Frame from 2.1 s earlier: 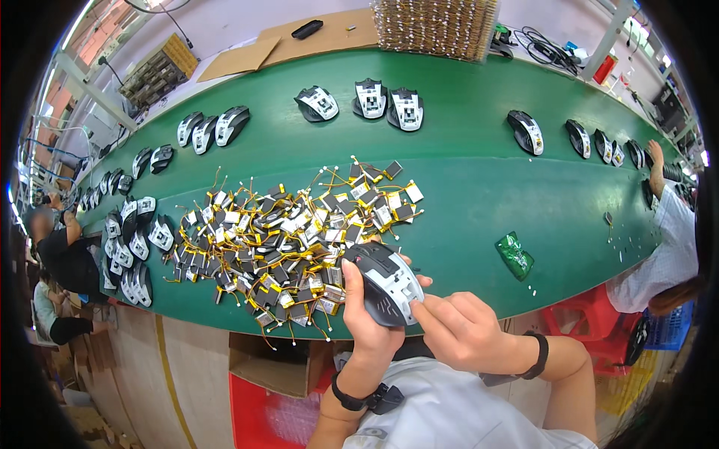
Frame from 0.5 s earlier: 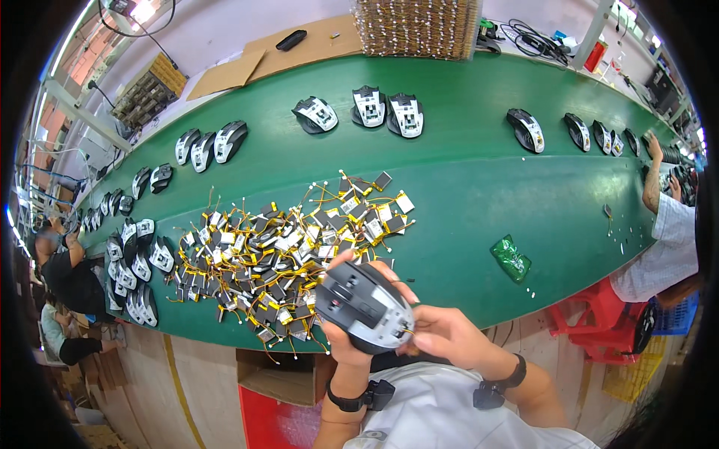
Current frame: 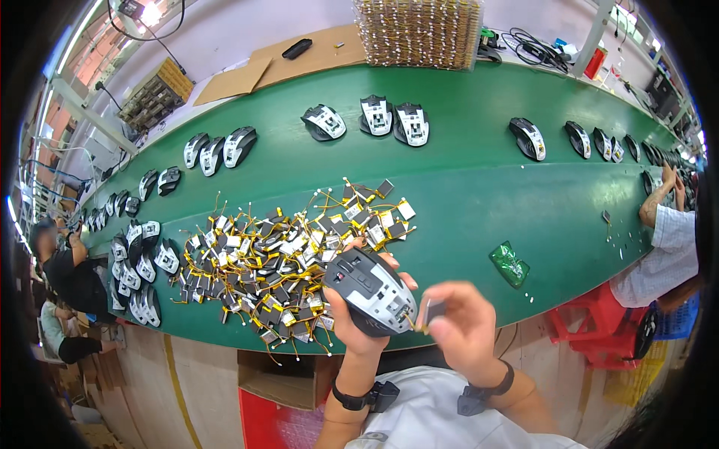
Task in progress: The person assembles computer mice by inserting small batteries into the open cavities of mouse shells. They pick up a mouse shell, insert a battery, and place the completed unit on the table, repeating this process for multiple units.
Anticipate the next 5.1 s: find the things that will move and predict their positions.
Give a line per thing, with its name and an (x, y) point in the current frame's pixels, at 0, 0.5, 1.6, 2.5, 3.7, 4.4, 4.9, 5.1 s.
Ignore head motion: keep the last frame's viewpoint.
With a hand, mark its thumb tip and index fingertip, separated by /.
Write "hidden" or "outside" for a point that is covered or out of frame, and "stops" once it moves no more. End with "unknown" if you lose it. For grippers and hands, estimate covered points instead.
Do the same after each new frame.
black and silver mouse shell: (371, 292) (372, 289) (380, 288) (386, 287) (402, 289) (403, 292) (401, 291) (412, 292)
small battery with yellow tape and wires: (435, 312) (409, 306) (405, 302) (409, 303) (424, 307) (428, 309) (420, 304) (429, 310)
left hand: (318, 291)/(359, 241) (324, 278)/(367, 247) (336, 273)/(378, 247) (339, 275)/(382, 246) (356, 273)/(402, 245) (358, 274)/(401, 249) (355, 274)/(399, 252) (365, 273)/(414, 252)
right hand: (430, 325)/(430, 284) (422, 321)/(412, 308) (411, 318)/(413, 303) (430, 331)/(413, 313) (440, 324)/(432, 315) (434, 322)/(437, 313) (445, 334)/(426, 315) (436, 335)/(432, 324)

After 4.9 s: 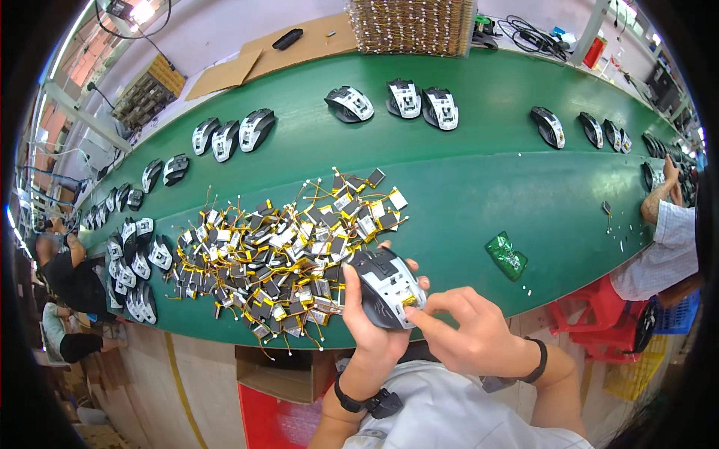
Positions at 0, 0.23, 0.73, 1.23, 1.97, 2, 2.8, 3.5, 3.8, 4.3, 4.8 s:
black and silver mouse shell: (389, 288) (400, 290) (513, 124) (504, 124) stops
black and silver mouse shell: (440, 108) (440, 108) (440, 108) (446, 111) (352, 292) (352, 291) (377, 283) (373, 282) (361, 298) (367, 308) (365, 309)
small battery with yellow tape and wires: (410, 302) (419, 308) (478, 209) (511, 133) stops
small battery with yellow tape and wires: (389, 220) (389, 220) (389, 220) (389, 220) (389, 220) (389, 220) (448, 261) (449, 297) (440, 314) hidden hidden
left hand: (341, 269)/(389, 246) (352, 268)/(404, 246) (420, 294)/(427, 260) (386, 296)/(394, 273) (335, 288)/(349, 250) (335, 287)/(349, 250) (373, 277)/(379, 243) (343, 282)/(368, 236) (347, 332)/(339, 247) (369, 349)/(348, 251) (374, 343)/(347, 254)
right hand: (436, 333)/(415, 314) (427, 334)/(421, 323) (516, 148)/(520, 138) (442, 113)/(456, 102) (415, 223)/(416, 214) (410, 227)/(412, 218) (433, 231)/(428, 221) (420, 293)/(421, 290) (409, 307)/(415, 301) (412, 307)/(419, 310) (407, 309)/(416, 308)

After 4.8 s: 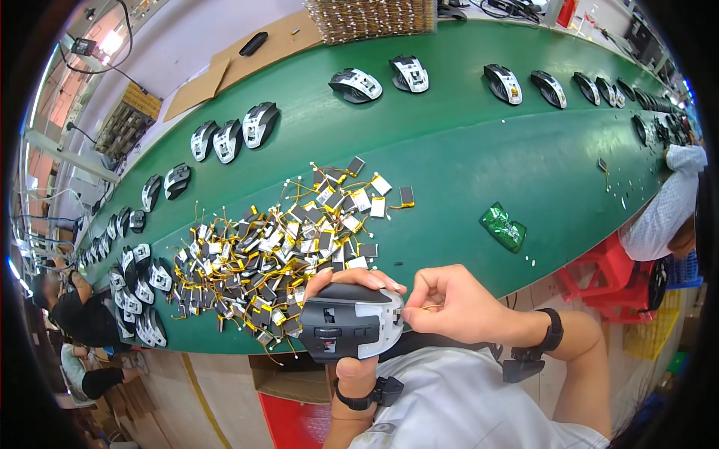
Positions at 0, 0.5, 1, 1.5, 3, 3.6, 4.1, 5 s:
black and silver mouse shell: (352, 322) (368, 326) (360, 307) (367, 307) (368, 279) (387, 281) (396, 279) (373, 271)
small battery with yellow tape and wires: hidden hidden hidden hidden (404, 286) (417, 298) (424, 298) (401, 276)
left hand: (348, 373)/(321, 263) (393, 382)/(345, 272) (343, 361)/(336, 259) (352, 355)/(352, 258) (325, 270)/(364, 237) (346, 265)/(391, 235) (358, 259)/(405, 233) (326, 262)/(363, 229)
right hand: (402, 317)/(415, 314) (409, 318)/(417, 312) (408, 307)/(411, 305) (411, 314)/(416, 310) (430, 302)/(404, 292) (432, 304)/(422, 295) (426, 302)/(432, 285) (425, 296)/(411, 280)

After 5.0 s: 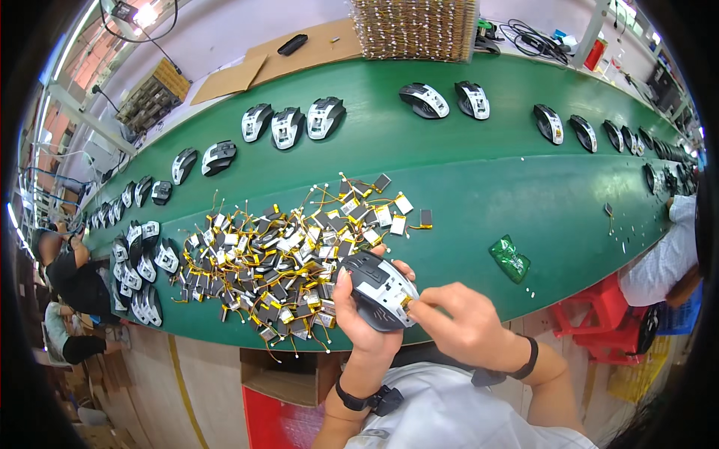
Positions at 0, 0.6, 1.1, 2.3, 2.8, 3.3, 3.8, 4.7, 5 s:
black and silver mouse shell: (380, 291) (385, 293) (376, 288) hidden (510, 106) stops
black and silver mouse shell: (472, 100) (472, 100) (472, 100) (478, 99) (375, 260) (345, 280) (351, 266) (364, 261) (368, 256)
small battery with yellow tape and wires: (408, 302) (413, 305) (410, 299) hidden (517, 113) stops
small battery with yellow tape and wires: (426, 219) (426, 219) (426, 219) (426, 219) (426, 219) (420, 218) (428, 297) hidden hidden
left hand: (335, 274)/(376, 248) (337, 278)/(391, 249) (322, 280)/(378, 244) (385, 290)/(395, 263) (368, 264)/(373, 237) (321, 276)/(348, 246) (314, 267)/(357, 236) (330, 263)/(367, 243) (334, 262)/(376, 238)
right hand: (426, 322)/(416, 305) (422, 327)/(418, 317) (413, 323)/(416, 311) (481, 98)/(493, 89) (404, 295)/(389, 248) (409, 226)/(409, 217) (418, 285)/(415, 280) (417, 298)/(408, 283) (420, 295)/(406, 281)

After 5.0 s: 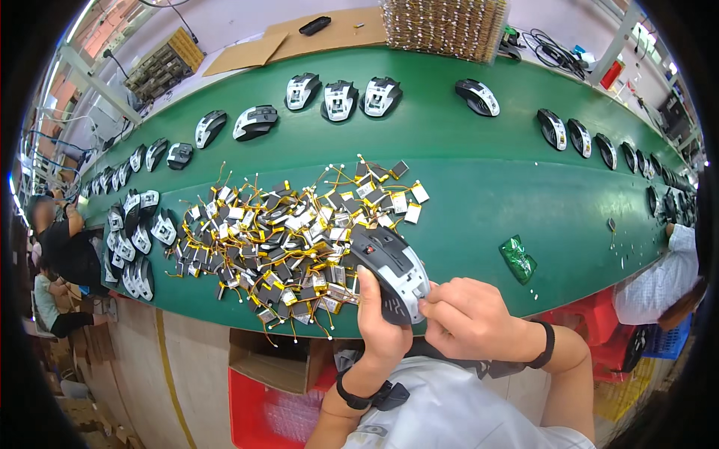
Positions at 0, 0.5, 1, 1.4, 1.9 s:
black and silver mouse shell: (390, 274) (396, 271) (407, 278) (402, 260) (388, 254)
small battery with yellow tape and wires: hidden hidden hidden (479, 253) (419, 284)
left hand: (349, 272)/(397, 250) (347, 289)/(372, 230) (354, 302)/(384, 230) (351, 271)/(402, 232) (340, 251)/(389, 225)
right hand: (436, 316)/(424, 302) (428, 309)/(421, 302) (424, 306)/(412, 306) (473, 262)/(469, 234) (426, 299)/(412, 279)

